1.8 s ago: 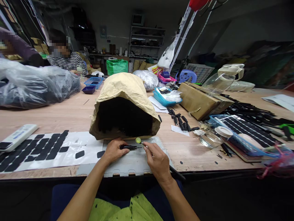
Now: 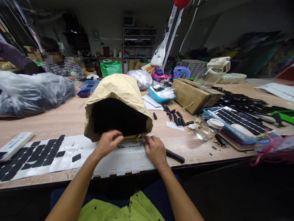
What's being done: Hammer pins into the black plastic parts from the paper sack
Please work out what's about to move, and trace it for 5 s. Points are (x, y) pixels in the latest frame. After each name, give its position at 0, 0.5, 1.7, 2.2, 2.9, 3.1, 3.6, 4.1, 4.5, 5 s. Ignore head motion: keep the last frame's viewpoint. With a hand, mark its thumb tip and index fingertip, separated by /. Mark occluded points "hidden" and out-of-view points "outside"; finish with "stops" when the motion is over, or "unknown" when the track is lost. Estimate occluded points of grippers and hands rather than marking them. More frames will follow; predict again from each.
small hammer with yellow-green face and black handle: (160, 149) (160, 148) (150, 160) (156, 146) stops
left hand: (122, 138)/(125, 138) (111, 135)/(110, 132) (123, 149)/(124, 145) (124, 148)/(124, 147) unknown
right hand: (147, 142)/(145, 138) (147, 141)/(145, 138) (137, 149)/(132, 144) (145, 138)/(141, 134) stops

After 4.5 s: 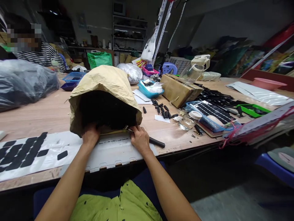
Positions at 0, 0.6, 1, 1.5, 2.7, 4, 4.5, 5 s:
small hammer with yellow-green face and black handle: (145, 138) (145, 138) (141, 148) (138, 153) (146, 137) stops
black plastic part: hidden (114, 140) (115, 143) (112, 141) (113, 143) (130, 186) hidden hidden
left hand: (100, 126)/(97, 124) (115, 142)/(115, 139) (115, 145)/(117, 140) (115, 144)/(118, 141) (115, 142)/(115, 145) (133, 187)/(131, 190) unknown
right hand: (133, 133)/(131, 128) (133, 133)/(131, 128) (130, 138)/(126, 132) (125, 145)/(120, 139) (135, 133)/(130, 128) stops

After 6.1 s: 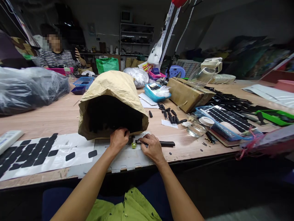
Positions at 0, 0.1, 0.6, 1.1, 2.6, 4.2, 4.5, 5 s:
small hammer with yellow-green face and black handle: (153, 143) (153, 143) (154, 144) (153, 143) (148, 155) (153, 142) stops
left hand: (128, 131)/(128, 133) (130, 129)/(128, 132) (127, 133)/(124, 134) (120, 148)/(120, 144) (119, 148)/(121, 145) (104, 129)/(101, 125) (102, 129)/(100, 122) (106, 131)/(108, 123)
right hand: (144, 143)/(138, 140) (144, 143)/(138, 140) (144, 143)/(138, 140) (142, 143)/(139, 141) (134, 144)/(131, 140) (140, 139)/(138, 137) stops

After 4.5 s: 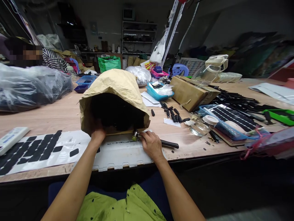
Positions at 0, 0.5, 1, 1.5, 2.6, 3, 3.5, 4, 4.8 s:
small hammer with yellow-green face and black handle: (156, 141) (156, 140) (156, 142) (148, 149) (155, 142) (155, 144) (154, 141) stops
black plastic part: hidden (109, 127) (121, 143) (121, 142) (121, 142) (119, 144) (120, 142) (130, 183) hidden
left hand: (104, 127)/(102, 120) (108, 129)/(110, 121) (123, 145)/(123, 140) (120, 144)/(122, 141) (122, 144)/(122, 142) (122, 140)/(121, 131) (122, 144)/(121, 140) (130, 185)/(132, 183) (124, 145)/(122, 148)
right hand: (142, 137)/(140, 135) (142, 137)/(140, 135) (143, 136)/(140, 134) (135, 141)/(131, 136) (141, 137)/(139, 135) stops

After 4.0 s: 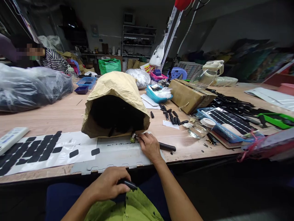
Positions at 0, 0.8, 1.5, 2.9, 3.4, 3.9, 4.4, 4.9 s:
left hand: (129, 186)/(131, 184) (123, 146)/(122, 149) (122, 144)/(121, 141) (123, 147)/(123, 145) unknown

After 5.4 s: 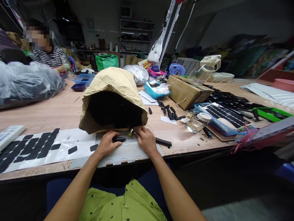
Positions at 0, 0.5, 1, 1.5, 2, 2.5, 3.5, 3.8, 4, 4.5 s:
small hammer with yellow-green face and black handle: (150, 138) (144, 145) (144, 150) (153, 142) stops
right hand: (138, 134)/(135, 131) (131, 137)/(127, 133) (130, 139)/(127, 135) (139, 134)/(137, 132) stops

